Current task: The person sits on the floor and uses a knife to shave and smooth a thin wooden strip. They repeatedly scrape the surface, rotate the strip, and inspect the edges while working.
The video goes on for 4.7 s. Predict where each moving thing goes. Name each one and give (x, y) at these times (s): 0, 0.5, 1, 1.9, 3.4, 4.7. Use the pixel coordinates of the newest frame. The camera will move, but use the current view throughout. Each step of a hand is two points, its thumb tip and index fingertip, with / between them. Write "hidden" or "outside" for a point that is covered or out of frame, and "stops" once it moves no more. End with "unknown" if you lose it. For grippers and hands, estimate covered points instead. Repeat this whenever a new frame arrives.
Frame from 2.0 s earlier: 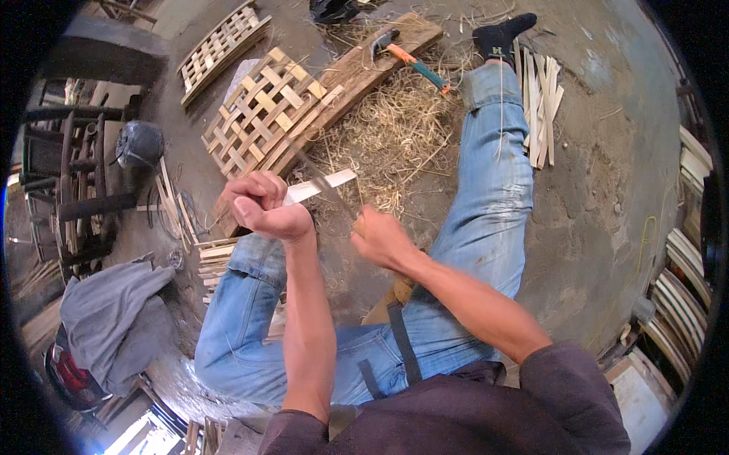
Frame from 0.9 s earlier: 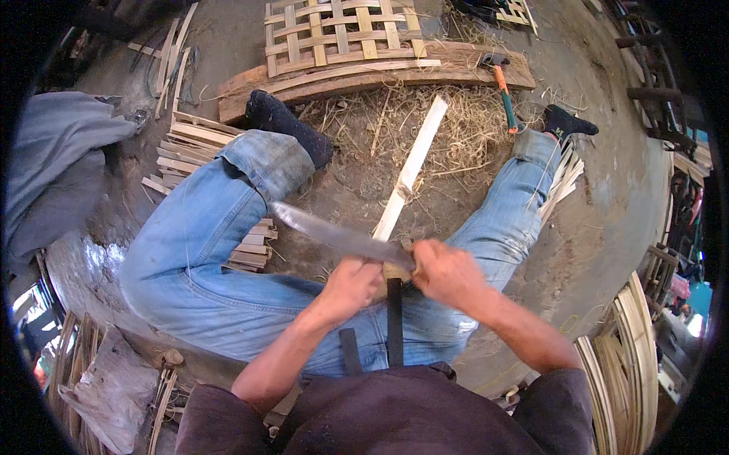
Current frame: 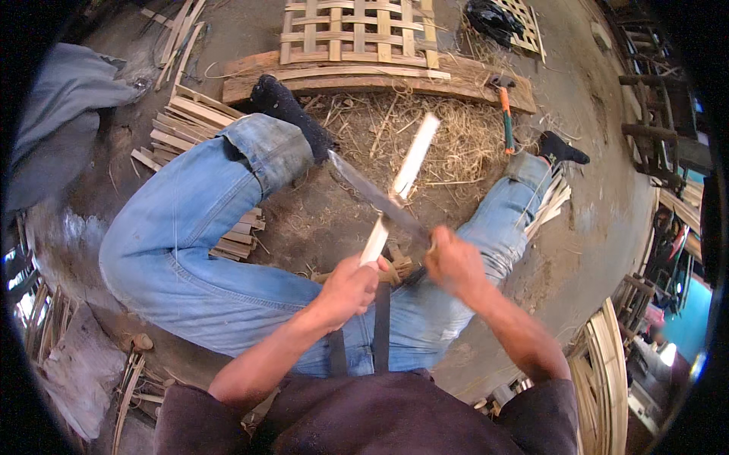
large knife with wooden handle: (399, 215) (376, 235) (384, 242) (457, 177) (391, 167) (388, 162)
thin pale wooden strip: (399, 196) (410, 194) (409, 196) (430, 172) (438, 134) (451, 143)
left hand: (376, 268)/(385, 269) (389, 267)/(395, 271) (397, 264)/(402, 266) (378, 247)/(370, 227) (414, 90)/(418, 88) (427, 86)/(416, 105)
right hand: (434, 248)/(438, 241) (436, 247)/(440, 238) (444, 244)/(446, 238) (416, 191)/(426, 184) (374, 222)/(397, 201) (385, 193)/(393, 186)

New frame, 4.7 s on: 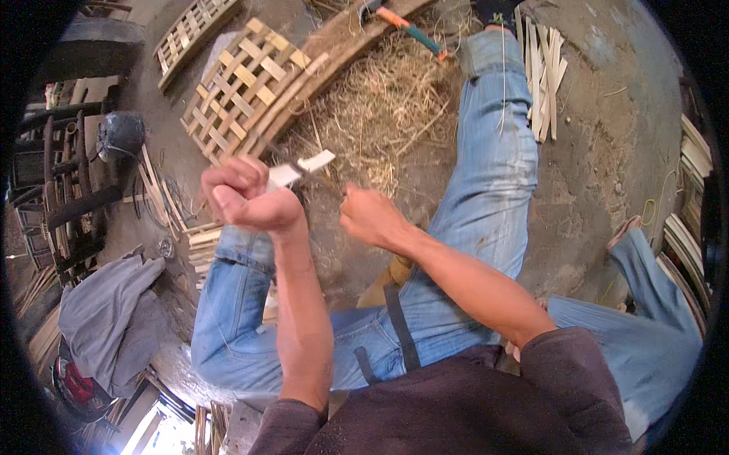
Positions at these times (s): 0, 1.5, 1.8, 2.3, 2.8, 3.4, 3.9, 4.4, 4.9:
large knife with wooden handle: (325, 189) (320, 179) (320, 181) (312, 183) (317, 180) (314, 181) (305, 179) (319, 169) (322, 158)
thin pale wooden strip: (292, 172) (291, 163) (287, 167) (283, 167) (281, 169) (282, 166) (277, 170) (302, 152) (315, 139)
left hand: (209, 188)/(233, 190) (204, 176)/(233, 174) (199, 178)/(230, 178) (193, 182)/(226, 179) (192, 181)/(221, 181) (188, 184)/(220, 184) (190, 195)/(220, 192) (209, 160)/(242, 161) (229, 139)/(261, 142)
right hand: (340, 216)/(347, 201) (340, 212)/(349, 197) (337, 212)/(346, 198) (329, 213)/(339, 198) (330, 214)/(342, 200) (329, 217)/(338, 199) (328, 220)/(338, 200) (343, 209)/(351, 184) (341, 204)/(352, 181)

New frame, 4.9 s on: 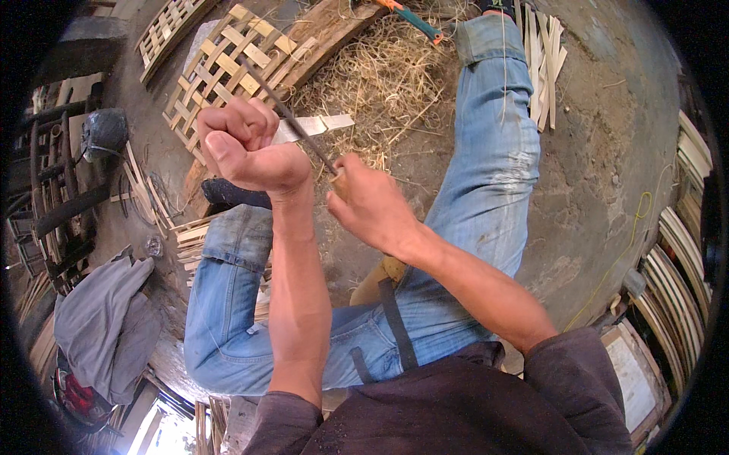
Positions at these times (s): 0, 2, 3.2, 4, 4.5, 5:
large knife with wooden handle: (312, 146) (349, 157) (365, 142) (337, 155) (338, 152) (322, 181)
thin pale wooden strip: (303, 127) (338, 139) (358, 123) (330, 128) (322, 125) (314, 122)
left hand: (204, 132)/(243, 132) (225, 157)/(258, 158) (257, 123)/(278, 134) (217, 132)/(252, 139) (190, 132)/(233, 131) (210, 141)/(241, 138)
right hand: (333, 195)/(345, 170) (356, 190)/(369, 178) (368, 187)/(381, 173) (357, 195)/(369, 181) (361, 179)/(370, 167) (350, 197)/(362, 191)

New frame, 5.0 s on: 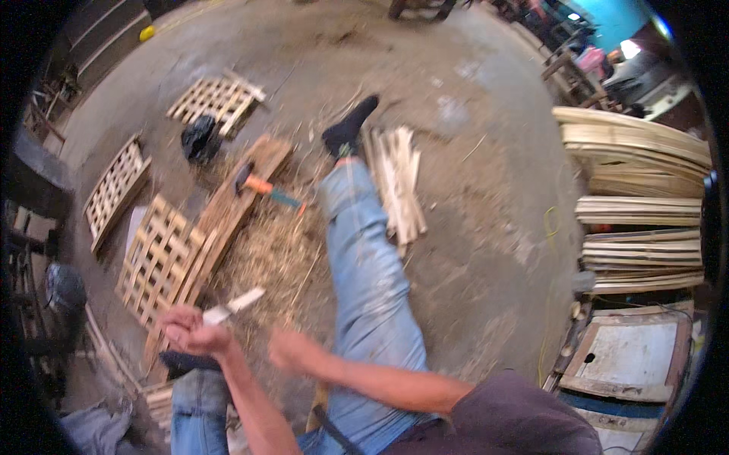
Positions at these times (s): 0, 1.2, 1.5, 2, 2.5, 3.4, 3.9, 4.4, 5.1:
large knife with wooden handle: (253, 344) (247, 321) (250, 316) (248, 314) (247, 313) (268, 307) (267, 307) (267, 307) (253, 327)
left hand: (168, 325)/(186, 321) (164, 320)/(180, 309) (165, 315)/(185, 306) (169, 308)/(190, 303) (168, 309)/(184, 301) (170, 311)/(184, 304) (174, 308)/(186, 303) (174, 308)/(187, 304) (169, 320)/(175, 312)
right hand: (276, 351)/(284, 345) (272, 350)/(273, 334) (281, 345)/(269, 320) (277, 343)/(268, 316) (275, 342)/(268, 317) (276, 335)/(278, 318) (277, 335)/(277, 317) (276, 335)/(277, 318) (266, 357)/(264, 340)

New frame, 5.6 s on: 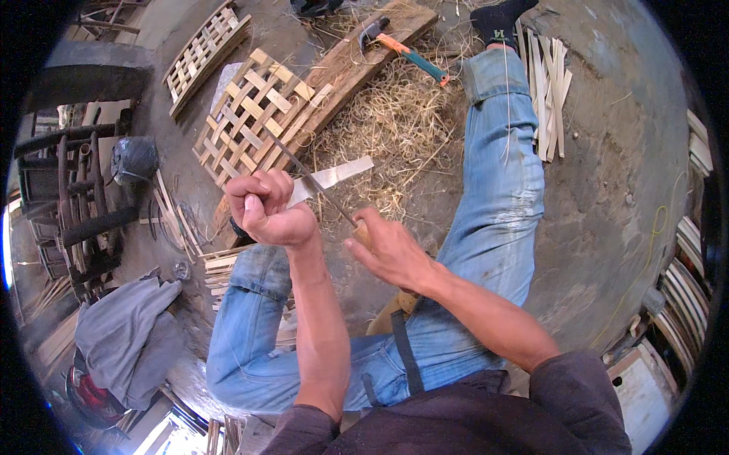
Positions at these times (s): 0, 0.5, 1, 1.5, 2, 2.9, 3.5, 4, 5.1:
large knife with wooden handle: (336, 205) (357, 202) (360, 199) (355, 201) (355, 209) (362, 207) (356, 205) (374, 199) (342, 206)
thin pale wooden strip: (321, 181) (333, 183) (343, 179) (340, 178) (340, 180) (348, 186) (357, 183) (369, 180) (336, 186)
left hand: (252, 194)/(262, 189) (274, 199)/(283, 193) (285, 196)/(293, 190) (273, 194)/(283, 189) (273, 185)/(282, 180) (276, 179)/(285, 173) (286, 189)/(293, 185) (305, 184)/(311, 178) (247, 180)/(255, 174)
right hand: (351, 242)/(362, 220) (365, 231)/(375, 213) (371, 231)/(383, 217) (362, 231)/(373, 216) (363, 240)/(374, 222) (367, 246)/(379, 226) (375, 238)/(387, 227) (387, 234)/(398, 226) (362, 238)/(374, 224)

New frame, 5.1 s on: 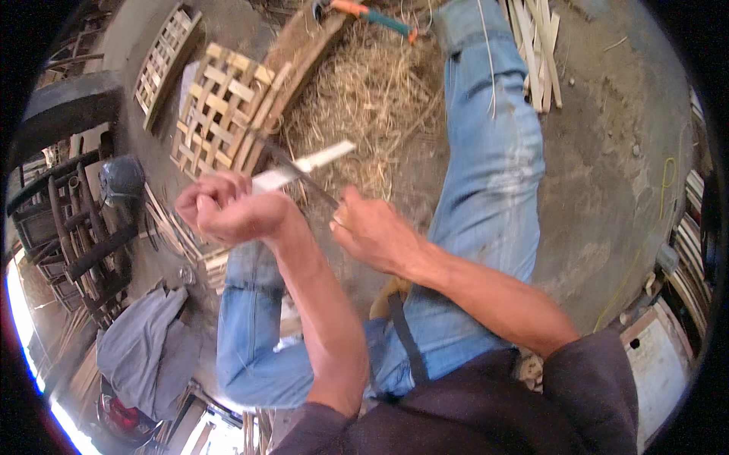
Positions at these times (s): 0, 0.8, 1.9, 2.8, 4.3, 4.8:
large knife with wooden handle: (316, 188) (329, 178) (309, 188) (328, 191) (330, 181) (341, 186)
thin pale wooden strip: (293, 172) (301, 159) (304, 165) (311, 169) (311, 167) (317, 169)
left hand: (197, 188)/(204, 180) (206, 180)/(213, 171) (212, 195)/(219, 188) (224, 189)/(228, 183) (234, 192)/(237, 187) (244, 210)/(244, 203)
right hand: (342, 219)/(355, 200) (357, 211)/(368, 200) (348, 217)/(360, 203) (360, 220)/(369, 206) (366, 214)/(377, 196) (365, 220)/(376, 202)

